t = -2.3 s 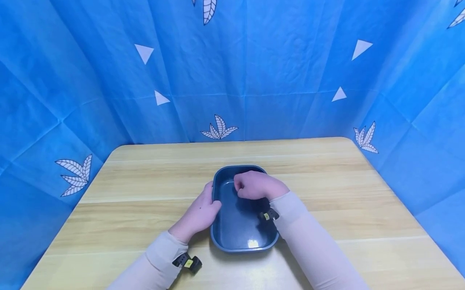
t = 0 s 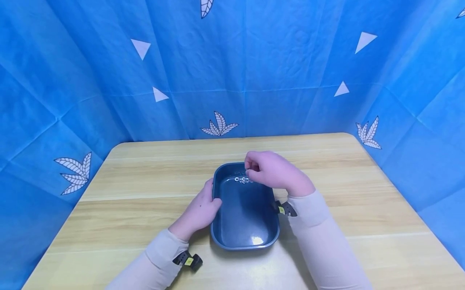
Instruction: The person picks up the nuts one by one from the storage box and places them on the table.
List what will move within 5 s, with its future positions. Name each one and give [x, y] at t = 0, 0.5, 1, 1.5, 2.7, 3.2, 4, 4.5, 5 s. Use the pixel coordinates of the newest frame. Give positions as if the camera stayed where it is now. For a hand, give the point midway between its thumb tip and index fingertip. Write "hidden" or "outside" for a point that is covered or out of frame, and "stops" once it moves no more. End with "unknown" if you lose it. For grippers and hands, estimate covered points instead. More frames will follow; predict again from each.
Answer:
silver hex nut: [246, 171] [256, 165] [269, 162] [275, 164] [280, 171] [281, 176] stops
right hand: [246, 171] [255, 167] [268, 162] [275, 162] [281, 173] [281, 178] stops

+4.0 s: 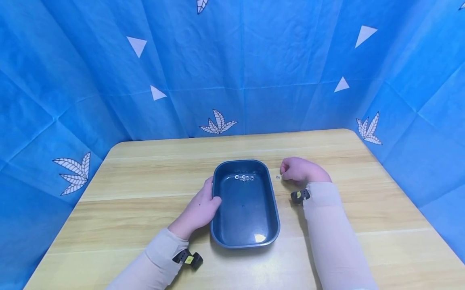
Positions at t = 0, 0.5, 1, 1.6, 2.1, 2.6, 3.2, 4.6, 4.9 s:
right hand: [283, 177] [283, 178] [281, 177] [281, 172] [280, 168] [278, 161] [266, 159] [232, 175] [231, 180]

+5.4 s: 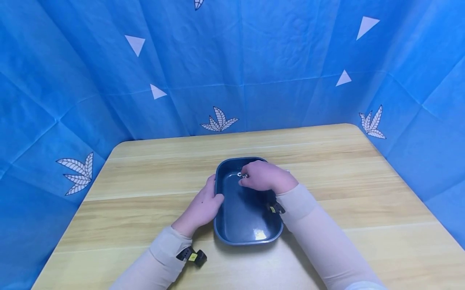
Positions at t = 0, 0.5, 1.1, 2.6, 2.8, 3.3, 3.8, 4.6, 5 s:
right hand: [239, 181] [245, 182] [249, 183] [248, 192] [247, 192] [244, 191] [241, 190] stops

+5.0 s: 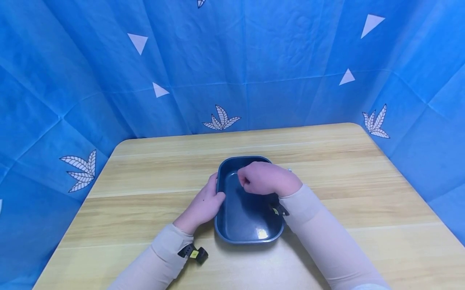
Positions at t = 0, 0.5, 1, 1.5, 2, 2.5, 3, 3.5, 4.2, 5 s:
silver hex nut: hidden hidden hidden [251, 175] [263, 166] [276, 159] [283, 160] [294, 161] [293, 169] [292, 171]
right hand: [244, 185] [244, 184] [246, 180] [252, 175] [263, 164] [275, 158] [285, 160] [297, 163] [297, 171] [297, 172]

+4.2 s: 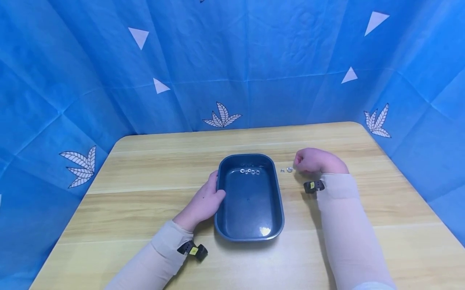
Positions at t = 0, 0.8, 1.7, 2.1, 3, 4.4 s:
right hand: [298, 169] [297, 170] [295, 169] [294, 164] [287, 153] [257, 153]

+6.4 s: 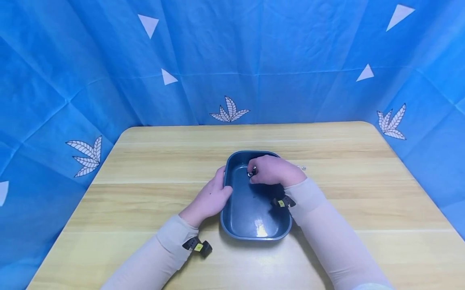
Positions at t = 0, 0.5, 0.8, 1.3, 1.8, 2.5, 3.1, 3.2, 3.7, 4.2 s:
silver hex nut: [250, 174] [254, 187] hidden hidden hidden hidden hidden [259, 167] [278, 160] [297, 151]
right hand: [247, 178] [254, 188] [256, 187] [258, 186] [254, 183] [251, 177] [258, 173] [261, 171] [277, 160] [297, 152]

